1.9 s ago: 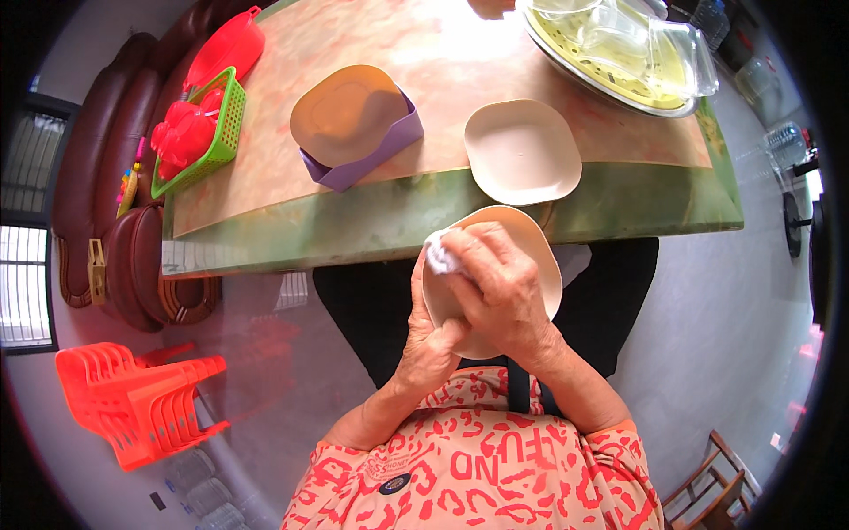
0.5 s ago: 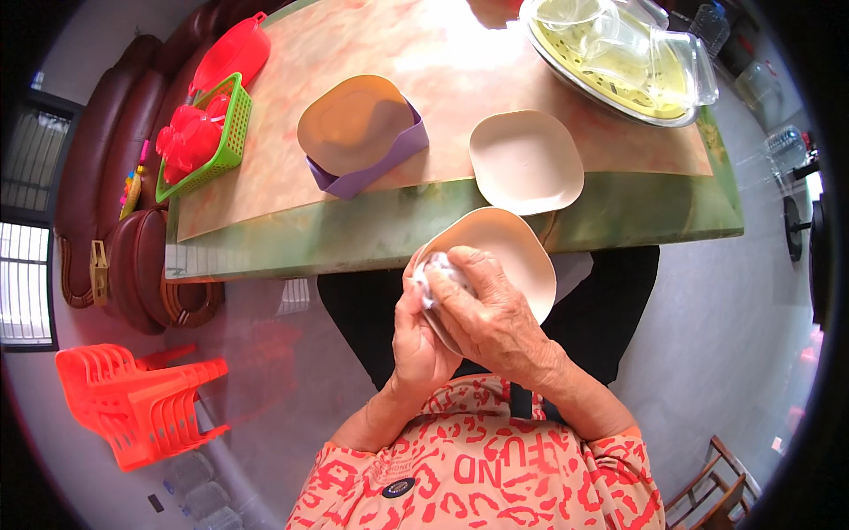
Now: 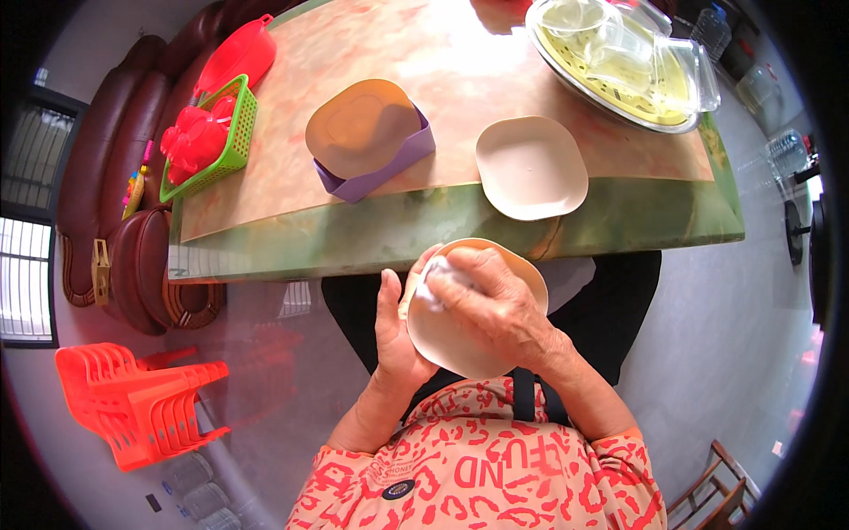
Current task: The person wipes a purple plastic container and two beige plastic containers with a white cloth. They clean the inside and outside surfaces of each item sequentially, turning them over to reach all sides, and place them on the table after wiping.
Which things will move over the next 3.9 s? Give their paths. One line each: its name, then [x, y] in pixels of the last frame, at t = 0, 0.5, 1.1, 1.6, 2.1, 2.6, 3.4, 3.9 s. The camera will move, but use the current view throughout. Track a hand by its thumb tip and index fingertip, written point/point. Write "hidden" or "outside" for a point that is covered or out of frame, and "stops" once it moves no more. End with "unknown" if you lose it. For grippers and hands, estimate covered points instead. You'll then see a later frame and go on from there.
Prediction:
beige square plastic dish: [475, 307] [474, 304] [470, 290] [459, 286] [456, 293] [458, 291] [448, 278] [447, 269]
white cloth: [436, 278] [465, 247] [427, 268] [432, 281] [474, 257] [497, 253] [486, 276] [480, 283]
left hand: [376, 269]/[445, 255] [420, 287]/[445, 254] [408, 287]/[438, 259] [398, 289]/[425, 261] [411, 295]/[420, 255] [424, 302]/[429, 247] [417, 288]/[415, 237] [416, 280]/[409, 237]
right hand: [455, 312]/[435, 280] [472, 284]/[470, 237] [442, 307]/[431, 262] [446, 321]/[436, 276] [484, 285]/[482, 249] [509, 280]/[503, 250] [502, 299]/[494, 278] [495, 306]/[489, 282]

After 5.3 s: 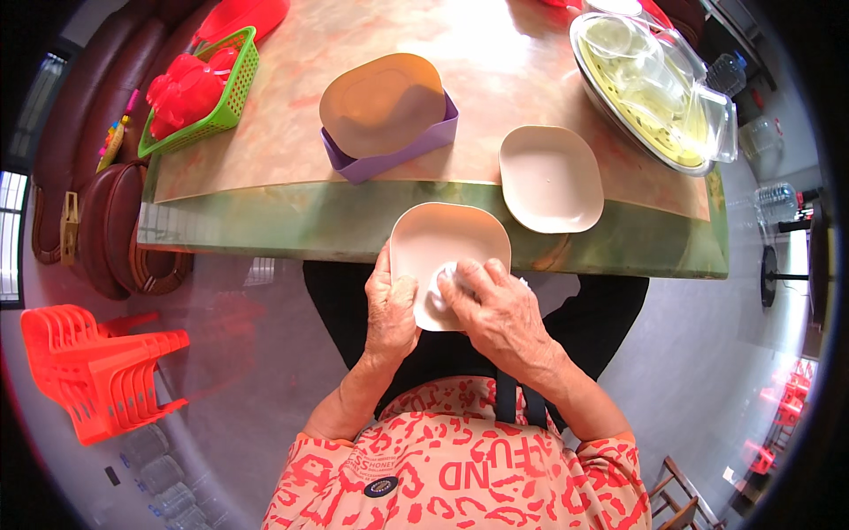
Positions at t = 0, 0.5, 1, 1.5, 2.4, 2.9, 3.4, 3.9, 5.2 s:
white cloth: [447, 281] [430, 275] [421, 235] [409, 263] [413, 228] [482, 264] [462, 237] [442, 242] [476, 311]
left hand: [417, 277]/[415, 232] [386, 248]/[417, 233] [379, 247]/[417, 232] [377, 246]/[416, 242] [397, 243]/[420, 224] [414, 263]/[418, 228] [411, 261]/[413, 225] [412, 256]/[414, 222] [445, 308]/[453, 275]
right hand: [462, 311]/[453, 278] [450, 306]/[436, 275] [430, 264]/[431, 229] [412, 280]/[401, 252] [425, 255]/[423, 232] [498, 288]/[503, 270] [479, 259]/[482, 238] [457, 263]/[459, 242] [489, 315]/[484, 289]

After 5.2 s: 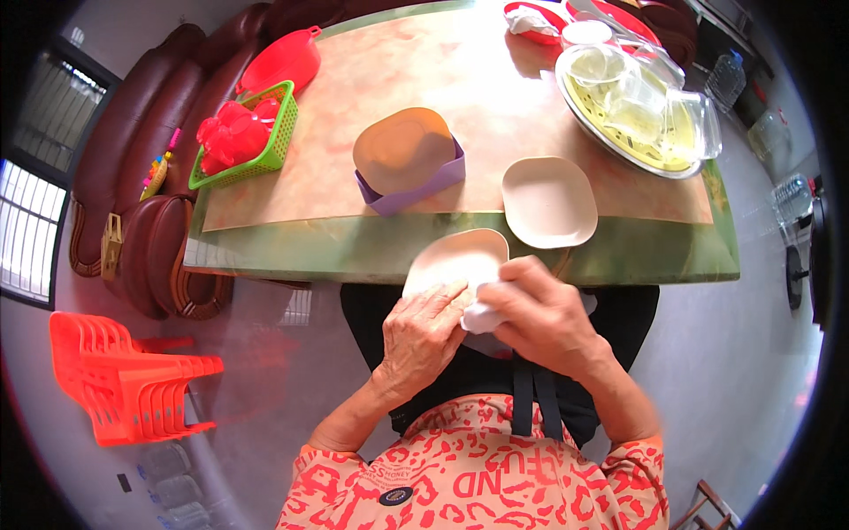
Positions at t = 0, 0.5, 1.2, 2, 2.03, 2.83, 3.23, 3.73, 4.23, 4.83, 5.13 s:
beige square plastic dish: [455, 276] [466, 269] [451, 269] [446, 278] [446, 279] [458, 285] [466, 299] [462, 303] [470, 293] [460, 296] [450, 287]
white cloth: [483, 313] [438, 301] [436, 259] [473, 254] [471, 257] [430, 317] [473, 251] [458, 276] [425, 312] [490, 253] [437, 270]
left hand: [461, 320]/[467, 289] [463, 336]/[458, 301] [445, 322]/[436, 281] [435, 312]/[430, 267] [433, 310]/[428, 266] [459, 335]/[448, 278] [473, 342]/[467, 283] [474, 343]/[454, 286] [471, 350]/[457, 288] [464, 342]/[442, 281] [454, 344]/[435, 266]
right hand: [495, 318]/[488, 292] [443, 312]/[434, 290] [450, 284]/[442, 249] [476, 278]/[470, 245] [476, 283]/[469, 251] [455, 330]/[435, 310] [483, 275]/[473, 248] [476, 293]/[464, 267] [448, 322]/[429, 299] [493, 275]/[492, 247] [462, 291]/[447, 258]

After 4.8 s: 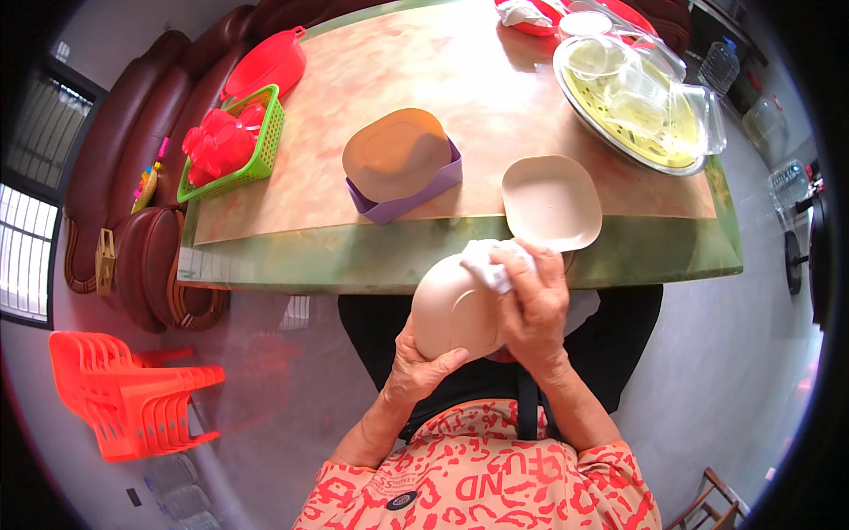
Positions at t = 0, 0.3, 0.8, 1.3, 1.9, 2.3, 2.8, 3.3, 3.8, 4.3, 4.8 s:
beige square plastic dish: [462, 306] [451, 298] [456, 315] [451, 300] [456, 293] [440, 279] [437, 276] [448, 266] [450, 270] [454, 283] [465, 294]
white cloth: [492, 262] [437, 284] [508, 298] [496, 295] [485, 282] [489, 268] [481, 278] [436, 321] [471, 305] [477, 287] [467, 267]
left hand: [467, 353]/[442, 292] [458, 357]/[435, 276] [425, 351]/[429, 292] [427, 330]/[427, 279] [437, 324]/[432, 274] [419, 305]/[413, 271] [416, 302]/[410, 269] [414, 286]/[428, 262] [422, 285]/[432, 262] [421, 286]/[436, 263] [415, 284]/[449, 265]
right hand: [496, 285]/[494, 256] [464, 304]/[447, 272] [522, 312]/[508, 281] [509, 314]/[497, 286] [503, 302]/[493, 272] [498, 285]/[496, 256] [490, 298]/[487, 264] [461, 338]/[442, 315] [486, 321]/[476, 295] [495, 310]/[484, 281] [485, 288]/[478, 254]

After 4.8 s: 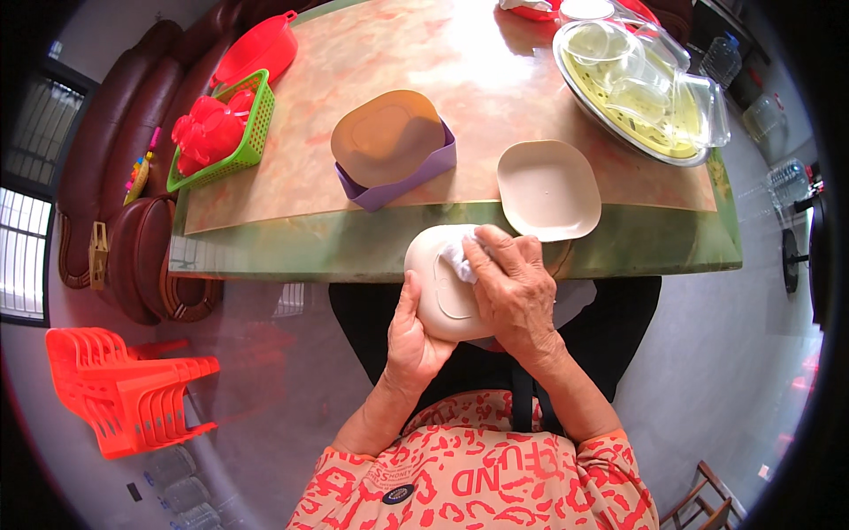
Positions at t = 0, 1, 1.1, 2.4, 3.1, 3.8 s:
beige square plastic dish: [458, 282] [472, 296] [469, 295] [461, 277] [433, 262] [428, 276]
white cloth: [460, 254] [463, 243] [481, 238] [430, 296] [509, 299] [425, 339]
left hand: [406, 272]/[442, 253] [436, 301]/[455, 268] [429, 300]/[451, 267] [390, 277]/[440, 254] [398, 280]/[405, 248] [396, 293]/[426, 268]
right hand: [479, 277]/[472, 242] [486, 256]/[480, 233] [500, 255]/[496, 232] [458, 314]/[438, 282] [494, 299]/[488, 286] [440, 350]/[440, 337]

